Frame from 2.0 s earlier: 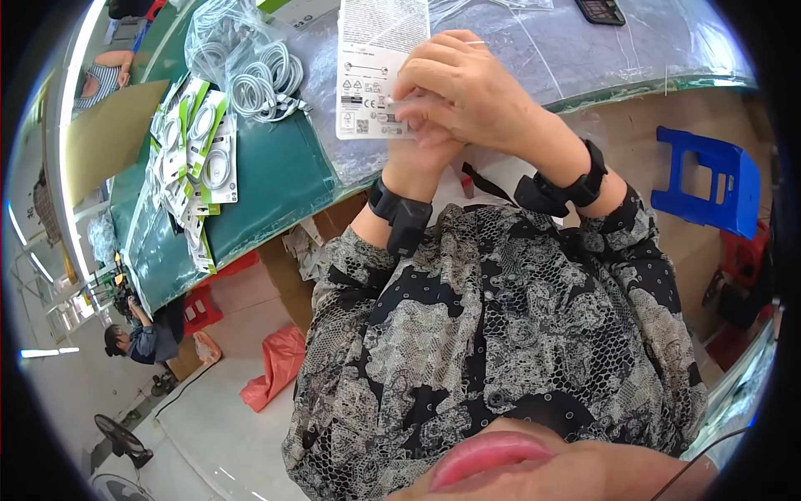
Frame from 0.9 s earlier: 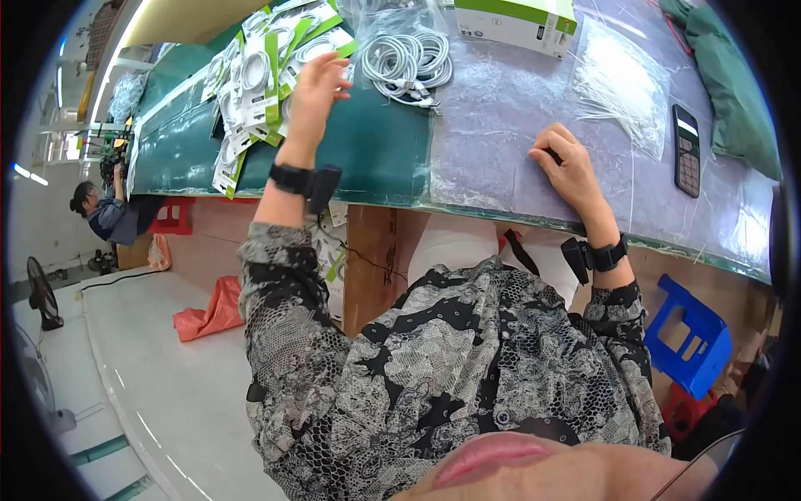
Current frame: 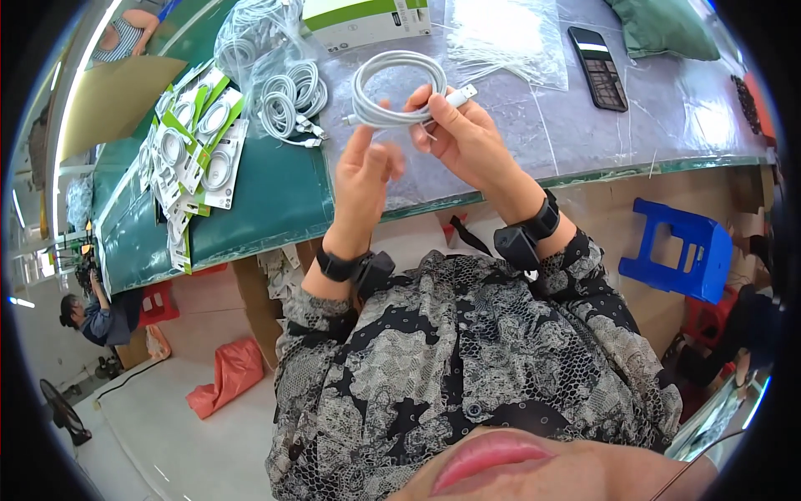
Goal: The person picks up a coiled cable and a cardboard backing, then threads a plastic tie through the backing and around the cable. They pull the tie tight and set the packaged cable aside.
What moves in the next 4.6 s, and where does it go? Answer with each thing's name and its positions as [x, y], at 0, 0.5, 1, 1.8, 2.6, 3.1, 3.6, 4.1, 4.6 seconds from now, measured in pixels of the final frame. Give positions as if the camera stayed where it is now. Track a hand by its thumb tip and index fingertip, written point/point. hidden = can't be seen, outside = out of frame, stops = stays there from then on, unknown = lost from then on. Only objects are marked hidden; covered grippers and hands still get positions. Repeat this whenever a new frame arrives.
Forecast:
coiled white USB cable: [398, 88] [424, 96] [428, 111] [427, 111] [429, 122] [440, 141] [449, 138] [446, 129] [452, 127]
left hand: [383, 137]/[395, 120] [363, 114]/[397, 111] [365, 123]/[392, 127] [400, 132]/[412, 121] [390, 141]/[407, 130] [403, 152]/[420, 143] [420, 155]/[435, 150] [411, 144]/[429, 138] [430, 155]/[443, 155]
right hand: [443, 93]/[412, 99] [475, 111]/[433, 107] [497, 103]/[448, 98] [468, 112]/[470, 110] [474, 149]/[465, 137] [483, 142]/[474, 145] [482, 125]/[466, 119] [488, 120]/[463, 126] [507, 118]/[478, 116]

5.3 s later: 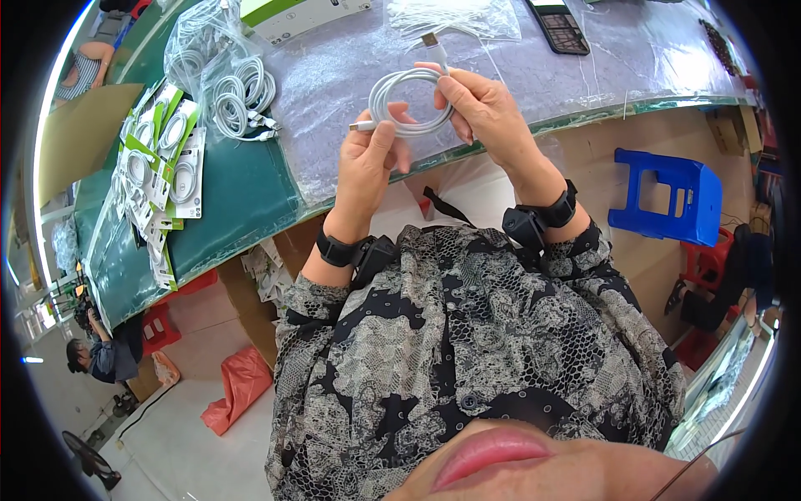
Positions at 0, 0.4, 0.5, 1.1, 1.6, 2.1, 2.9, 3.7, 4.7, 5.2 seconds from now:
coiled white USB cable: [411, 101] [411, 119] [410, 122] [413, 113] [415, 119] [415, 95] [406, 85] [371, 27] [351, 7] [346, 40]
green-and-white cardboard backing: outside outside outside outside outside outside outside outside [350, 5] [359, 29]
left hand: [387, 117]/[405, 115] [381, 115]/[400, 126] [394, 117]/[403, 135] [373, 93]/[410, 106] [377, 101]/[408, 113] [376, 95]/[394, 79] [366, 90]/[386, 74] [315, 21]/[332, 24] [274, 38]/[301, 9] [338, 54]/[343, 41]
right hand: [443, 82]/[425, 93] [441, 92]/[421, 109] [437, 97]/[416, 111] [440, 102]/[414, 80] [437, 98]/[411, 84] [439, 78]/[430, 92] [437, 62]/[406, 53] [412, 35]/[391, 37] [385, 28]/[378, 30] [401, 73]/[405, 54]

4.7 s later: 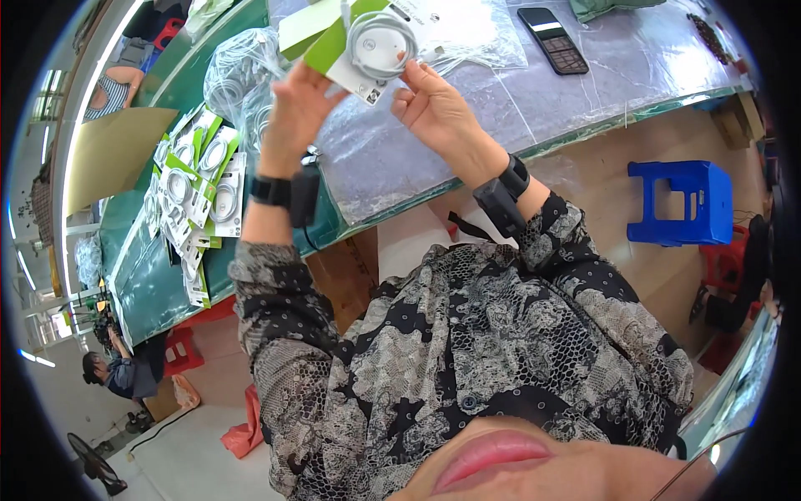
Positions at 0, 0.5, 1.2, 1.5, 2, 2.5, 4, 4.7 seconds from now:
coiled white USB cable: [382, 45] [380, 75] [400, 82] [410, 83] [410, 89] [374, 127] [353, 104] [371, 92]
green-and-white cardboard backing: [382, 44] [390, 66] [415, 88] [418, 91] [424, 90] [394, 121] [392, 90] [408, 77]
left hand: [319, 72]/[338, 47] [373, 88]/[375, 76] [397, 116]/[404, 95] [406, 119]/[405, 98] [418, 119]/[411, 94] [382, 143]/[365, 121] [356, 120]/[360, 102] [368, 105]/[389, 95]
right hand: [412, 64]/[406, 66] [429, 103]/[430, 86] [441, 110]/[420, 94] [443, 115]/[421, 94] [452, 113]/[428, 104] [418, 138]/[402, 128] [467, 92]/[465, 89] [450, 112]/[449, 108]

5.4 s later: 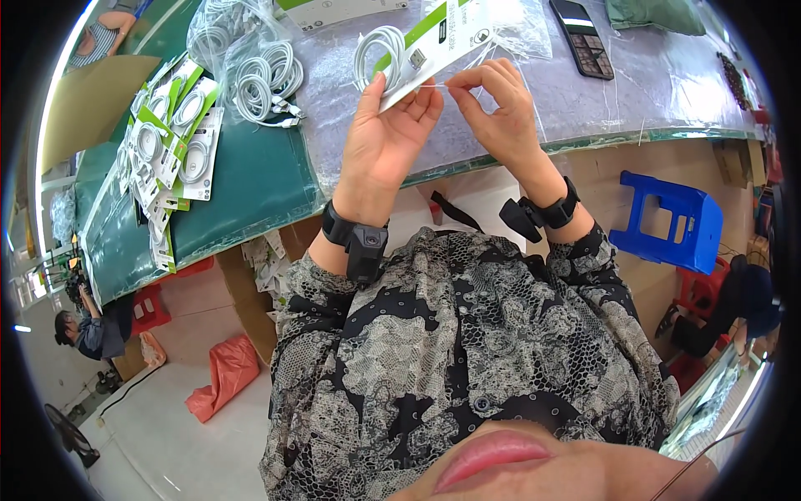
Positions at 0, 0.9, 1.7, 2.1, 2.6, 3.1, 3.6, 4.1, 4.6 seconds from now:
coiled white USB cable: [379, 60] [384, 62] [404, 71] [427, 70] [430, 74] [436, 72] [447, 81] [521, 130] [424, 39]
green-and-white cardboard backing: [429, 50] [438, 55] [436, 72] [433, 77] [432, 78] [441, 80] [429, 85] [486, 116] [395, 45]
thin white plastic tie: [434, 85] [435, 112] [435, 126] [434, 130] [433, 134] [444, 119] [450, 116] [446, 95] [441, 73]
left hand: [376, 74]/[404, 67] [384, 77]/[409, 70] [412, 92]/[423, 77] [415, 105]/[425, 82] [427, 109]/[423, 83] [430, 110]/[425, 85] [436, 122]/[421, 93] [463, 145]/[455, 114] [415, 81]/[396, 61]
right hand: [459, 90]/[458, 84] [454, 96]/[452, 82] [480, 101]/[479, 74] [467, 112]/[454, 86] [465, 119]/[453, 95] [456, 125]/[455, 119] [464, 122]/[464, 118] [469, 132]/[461, 117] [449, 97]/[448, 92]

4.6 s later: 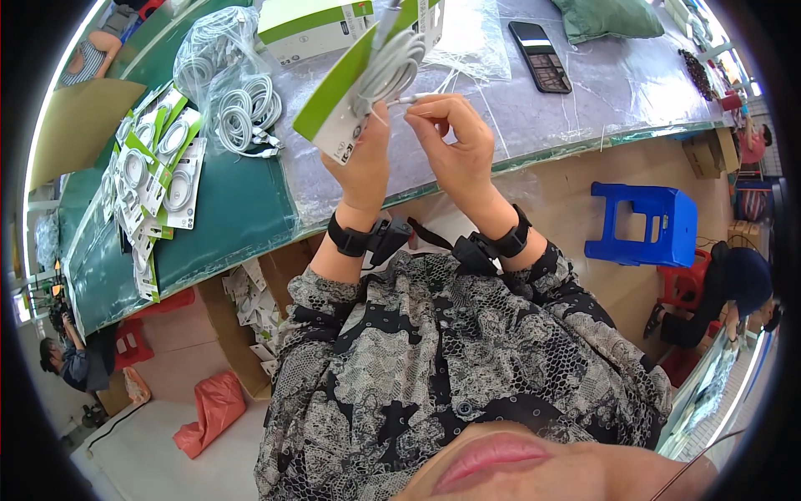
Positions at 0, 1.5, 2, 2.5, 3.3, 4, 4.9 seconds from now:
coiled white USB cable: [390, 71] [445, 120] [410, 93] [421, 99] [417, 102] [427, 108] [402, 85]
green-and-white cardboard backing: [365, 78] [427, 112] [397, 99] [400, 102] [399, 102] [433, 109] [405, 90]
thin white plastic tie: [407, 101] [459, 154] [436, 118] [432, 121] [423, 132] [432, 144] [410, 113]
left hand: [384, 111]/[366, 93] [424, 148]/[419, 123] [400, 127]/[373, 96] [406, 132]/[379, 103] [398, 138]/[384, 112] [410, 141]/[411, 116] [387, 116]/[389, 98]
right hand: [415, 123]/[413, 119] [467, 158]/[474, 145] [455, 129]/[452, 119] [453, 129]/[450, 119] [456, 120]/[458, 109] [441, 130]/[442, 104] [451, 162]/[452, 145]

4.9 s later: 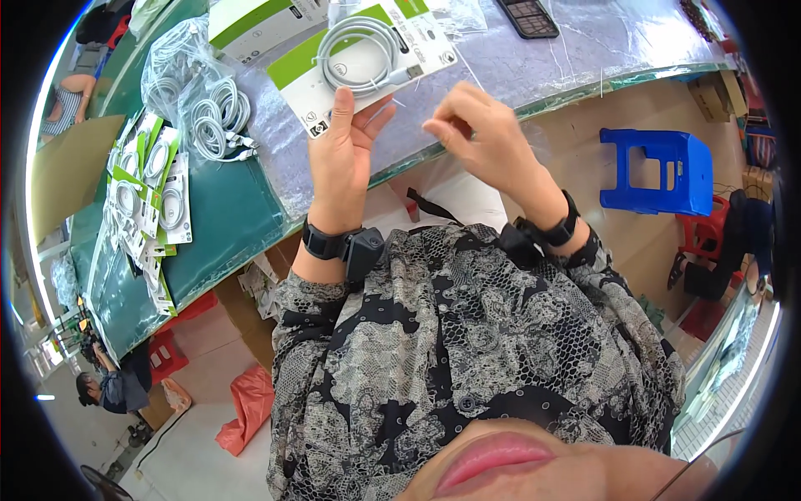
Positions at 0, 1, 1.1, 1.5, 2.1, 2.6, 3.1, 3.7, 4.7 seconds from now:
coiled white USB cable: [358, 55] [381, 63] [382, 67] [372, 76] [381, 75] [379, 60] [388, 109] [378, 108] [386, 123]
green-and-white cardboard backing: [363, 60] [373, 71] [378, 74] [375, 83] [387, 83] [378, 70] [395, 111] [383, 108] [395, 125]
thin white plastic tie: [373, 83] [401, 109] [404, 115] [391, 106] [390, 110] [376, 96] [426, 111] hidden hidden
left hand: [346, 92]/[349, 72] [365, 111]/[355, 82] [367, 111]/[360, 86] [370, 111]/[355, 86] [373, 120]/[363, 96] [363, 105]/[352, 80] [327, 134]/[345, 102] [347, 114]/[354, 93] [352, 123]/[360, 96]
right hand: [429, 127]/[426, 109] [422, 105]/[414, 91] [424, 105]/[412, 96] [422, 107]/[409, 105] [418, 96]/[410, 76] [409, 124]/[408, 109] [424, 96]/[419, 97] [394, 88]/[388, 71] [386, 90]/[390, 82]

